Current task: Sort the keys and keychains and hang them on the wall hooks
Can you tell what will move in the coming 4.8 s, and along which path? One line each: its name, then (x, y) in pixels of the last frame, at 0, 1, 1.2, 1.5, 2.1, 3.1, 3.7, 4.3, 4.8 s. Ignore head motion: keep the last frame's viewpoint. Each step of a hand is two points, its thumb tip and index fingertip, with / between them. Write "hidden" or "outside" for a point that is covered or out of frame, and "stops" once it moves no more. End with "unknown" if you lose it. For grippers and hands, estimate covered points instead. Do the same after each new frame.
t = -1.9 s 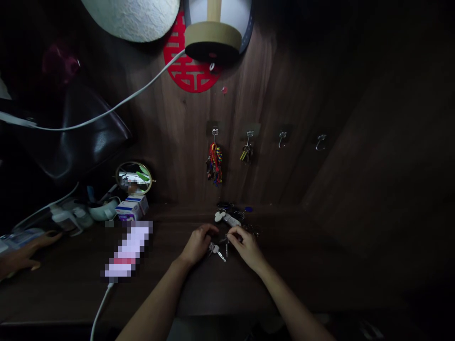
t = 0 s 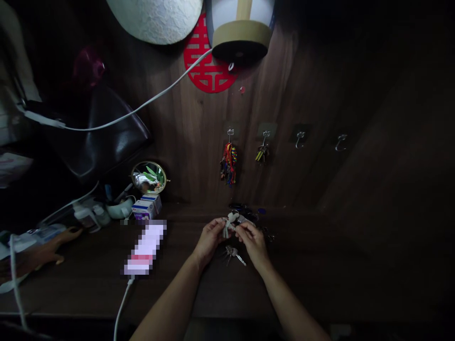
small bunch of silver keys: (228, 228) (227, 227) (228, 228) (228, 227) (227, 227) (228, 230) (230, 227) (236, 229) (252, 224)
left hand: (227, 222)/(228, 221) (226, 220)/(224, 224) (227, 220)/(224, 224) (226, 220)/(224, 224) (226, 220)/(224, 224) (224, 222)/(230, 222) (230, 228)/(231, 222) (234, 231)/(233, 223) (230, 224)/(228, 221)
right hand: (236, 226)/(237, 232) (226, 237)/(227, 235) (226, 237)/(227, 234) (229, 234)/(229, 235) (230, 233)/(230, 233) (244, 225)/(243, 224) (246, 224)/(244, 223) (242, 226)/(241, 229) (257, 212)/(254, 215)

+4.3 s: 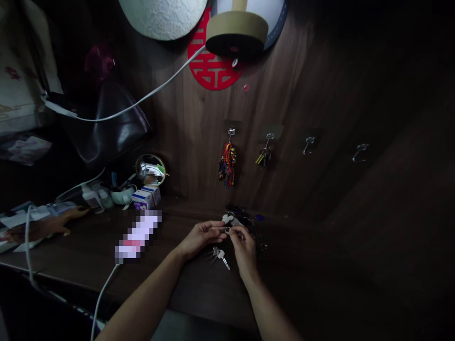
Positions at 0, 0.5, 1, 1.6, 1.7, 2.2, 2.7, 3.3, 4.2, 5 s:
small bunch of silver keys: (225, 230) (242, 228) (268, 178) (270, 158) stops
silver keys with one long key: (219, 257) (219, 257) (219, 257) (219, 257) (219, 257) (219, 257) (219, 257) (219, 257) (216, 252) (215, 237)
left hand: (221, 232)/(223, 224) (219, 224)/(219, 221) (219, 223)/(219, 220) (219, 223)/(220, 220) (219, 223)/(219, 220) (219, 223)/(220, 220) (220, 223)/(220, 220) (224, 237)/(224, 235) (225, 239)/(222, 242) (222, 221)/(218, 229)
right hand: (231, 228)/(230, 231) (247, 217)/(245, 220) (275, 169)/(273, 171) (272, 146)/(271, 150) (272, 147)/(271, 151) (267, 181)/(266, 183) (252, 218)/(250, 220) (243, 228)/(240, 231) (241, 229)/(237, 230) (230, 236)/(223, 232)

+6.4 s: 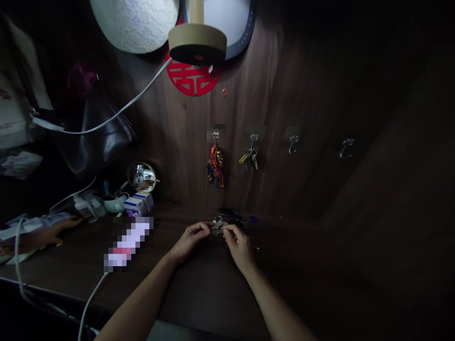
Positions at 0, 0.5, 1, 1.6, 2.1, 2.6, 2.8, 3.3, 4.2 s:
silver keys with one long key: (217, 229) (212, 238) (214, 240) (227, 233) (245, 178) (251, 156) (251, 160) stops
left hand: (210, 231)/(209, 235) (210, 231)/(213, 230) (218, 239)/(216, 235) (214, 232)/(212, 232) (213, 230)/(212, 231) (212, 229)/(211, 231) (212, 229)/(211, 231) (212, 230)/(211, 231) (215, 234)/(213, 235)
right hand: (225, 230)/(222, 231) (223, 235)/(218, 235) (221, 234)/(219, 239) (232, 222)/(230, 225) (249, 170)/(247, 174) (255, 146)/(254, 149) (256, 147)/(255, 151) (253, 170)/(253, 166) (263, 227)/(257, 223)

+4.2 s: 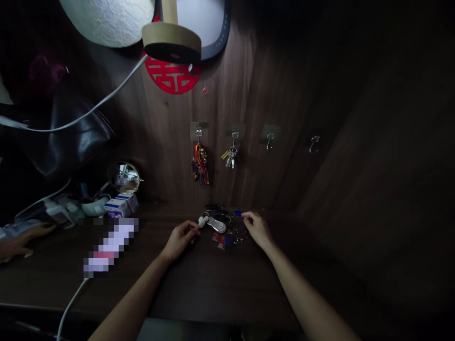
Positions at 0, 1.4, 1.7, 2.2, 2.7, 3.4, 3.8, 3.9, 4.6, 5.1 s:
dark blue key fob: (237, 214) (253, 235) (249, 237) (240, 239) (255, 214) (275, 179) (272, 158) (271, 159) (266, 160) (266, 160)
silver keychain with white tags: (215, 224) (215, 224) (215, 224) (215, 224) (215, 224) (215, 224) (215, 224) (215, 224) (215, 224) (207, 221)
left hand: (200, 229)/(199, 229) (240, 230)/(239, 225) (244, 235)/(243, 232) (235, 227)/(232, 234) (235, 226)/(231, 234) (216, 215)/(215, 217) (215, 214)/(215, 218) (215, 214)/(215, 218) (212, 216)/(211, 216) (224, 225)/(227, 217)
right hand: (246, 218)/(240, 216) (251, 222)/(249, 226) (247, 224)/(245, 229) (242, 230)/(237, 230) (238, 231)/(237, 235) (277, 169)/(277, 173) (273, 148)/(274, 153) (272, 149)/(273, 154) (263, 186)/(262, 186) (245, 221)/(240, 220)

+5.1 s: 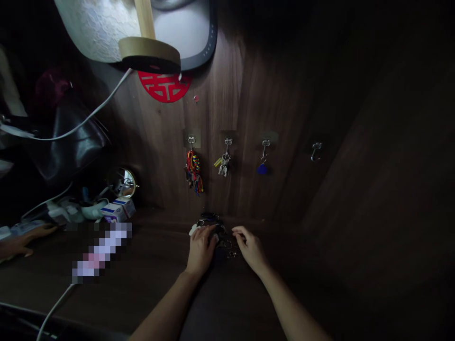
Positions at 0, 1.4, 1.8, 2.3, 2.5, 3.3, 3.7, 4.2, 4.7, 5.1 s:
blue key fob with clip: hidden (228, 234) (237, 227) (235, 227) (232, 230) (224, 258) (226, 257) (235, 243) (258, 233) (272, 198)
silver keychain with white tags: (198, 231) (168, 241) stops
left hand: (214, 237)/(218, 228) (197, 234)/(204, 230) (220, 238)/(226, 233) (222, 240)/(225, 238) (215, 235)/(218, 233) (218, 236)/(218, 239) (217, 234)/(215, 245) (208, 228)/(215, 238) stops
right hand: (237, 233)/(232, 232) (230, 234)/(232, 237) (239, 228)/(240, 228) (237, 228)/(239, 227) (237, 229)/(237, 226) (223, 238)/(220, 242) (221, 241)/(220, 249) (238, 227)/(235, 231) (258, 215)/(258, 218) (270, 179)/(270, 182)

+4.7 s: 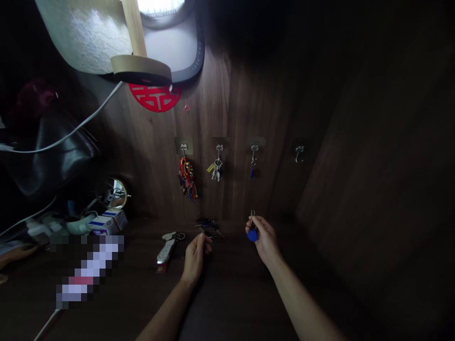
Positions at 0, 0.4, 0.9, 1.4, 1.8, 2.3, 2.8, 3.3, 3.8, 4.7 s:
blue key fob with clip: (252, 235) (263, 199) (258, 181) (253, 183) (249, 180) stops
silver keychain with white tags: (166, 250) (166, 250) (166, 250) (166, 250) (166, 250) (166, 250) (166, 250) (166, 250) (166, 250) (176, 248)
left hand: (205, 234)/(211, 244) (205, 234)/(212, 244) (205, 234)/(212, 244) (205, 234)/(212, 244) (204, 234)/(212, 244) (194, 232)/(203, 239) (178, 229)/(176, 226) (174, 236)/(176, 230) (195, 253)/(195, 251) (206, 247)/(203, 242)
right hand: (252, 217)/(252, 220) (260, 181)/(260, 185) (254, 161)/(255, 166) (253, 171)/(253, 174) (253, 188)/(251, 189) (237, 232)/(235, 233) (237, 232)/(234, 233) (236, 233)/(234, 233) (236, 233)/(234, 233) (224, 241)/(219, 241)

